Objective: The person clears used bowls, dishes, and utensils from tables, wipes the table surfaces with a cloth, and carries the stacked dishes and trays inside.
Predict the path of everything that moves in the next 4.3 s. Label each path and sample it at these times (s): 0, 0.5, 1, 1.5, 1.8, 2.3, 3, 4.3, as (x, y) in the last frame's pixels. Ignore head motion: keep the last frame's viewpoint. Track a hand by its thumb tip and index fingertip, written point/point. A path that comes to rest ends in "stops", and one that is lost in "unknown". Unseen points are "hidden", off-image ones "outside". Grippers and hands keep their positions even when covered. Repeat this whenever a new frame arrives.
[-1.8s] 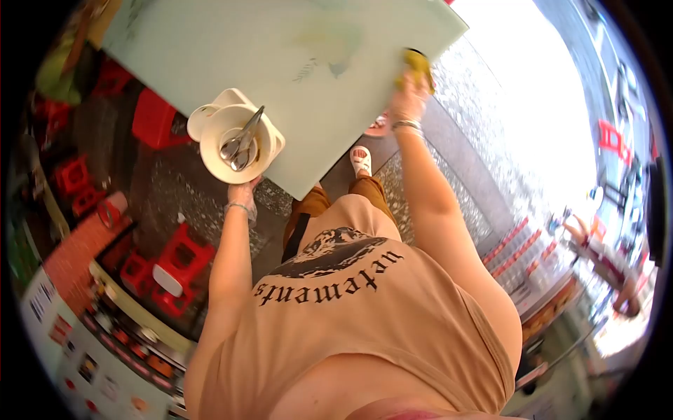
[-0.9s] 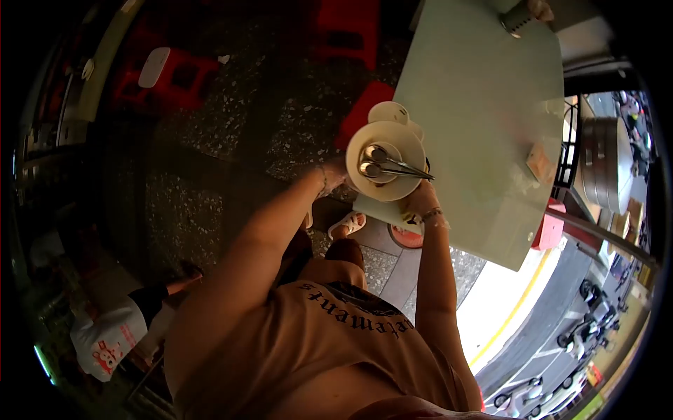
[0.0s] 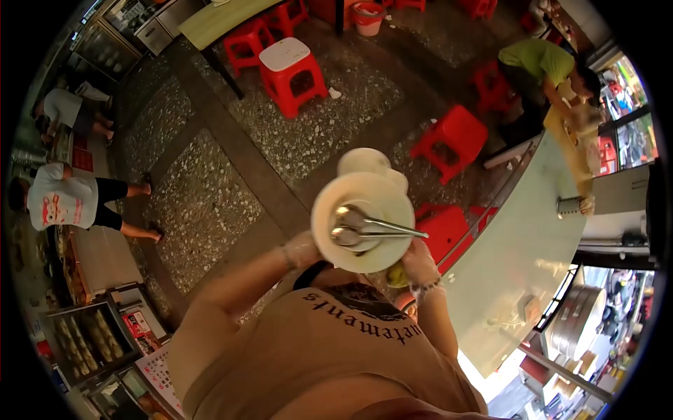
stack of white bowls and trays with spoons: (363, 218) (193, 140) (145, 80) (132, 55) (130, 45) (137, 35) (147, 29) (129, 35)
yellow cleaning cloth: (397, 275) (235, 146) (167, 64) (154, 37) (178, 25) (203, 18) (211, 14) (164, 18)
white tray with bowl and chili sauce dish: hidden outside outside outside outside outside outside (167, 13)
left hand: (328, 232)/(347, 237) (185, 157)/(194, 154) (140, 95)/(147, 94) (128, 61)/(132, 61) (125, 51)/(129, 51) (133, 40)/(136, 40) (138, 34)/(141, 34) (125, 38)/(127, 40)
right hand: (396, 242)/(393, 236) (216, 134)/(217, 130) (158, 63)/(160, 65) (156, 34)/(152, 36) (180, 20)/(178, 22) (208, 9)/(209, 13) (218, 5)/(218, 8) (165, 10)/(170, 12)

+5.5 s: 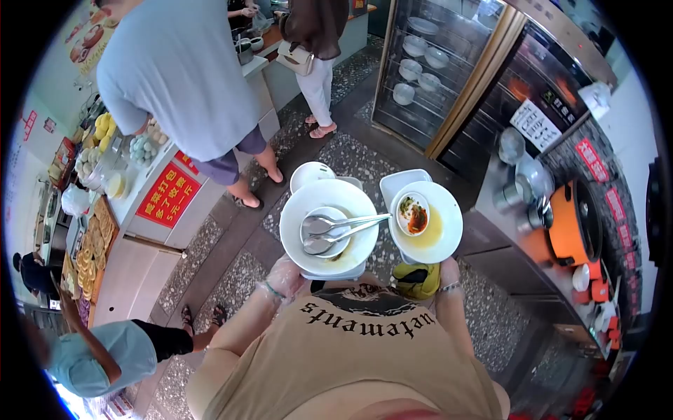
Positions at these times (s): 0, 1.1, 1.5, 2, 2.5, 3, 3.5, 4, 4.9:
stack of white bowls and trays with spoons: (328, 225) (369, 44) (386, 33) (406, 29) (381, 21) (357, 16) (330, 1) outside outside
yellow cleaning cloth: (415, 279) (420, 89) (429, 82) (442, 81) (416, 67) (383, 50) (354, 37) (367, 26) outside
white tray with bowl and chili sauce dish: (424, 218) (419, 65) (425, 61) (437, 62) (412, 52) (382, 36) (355, 24) (376, 17) outside
left hand: (311, 251)/(314, 244) (358, 48)/(359, 54) (380, 36)/(379, 40) (401, 31)/(400, 37) (377, 24)/(377, 28) (354, 19)/(354, 22) (330, 6)/(329, 6) outside outside
right hand: (443, 244)/(434, 246) (429, 72)/(424, 79) (435, 66)/(431, 73) (444, 64)/(441, 72) (416, 53)/(414, 60) (382, 40)/(379, 45) (359, 28)/(354, 31) (378, 21)/(377, 24) outside/(431, 1)

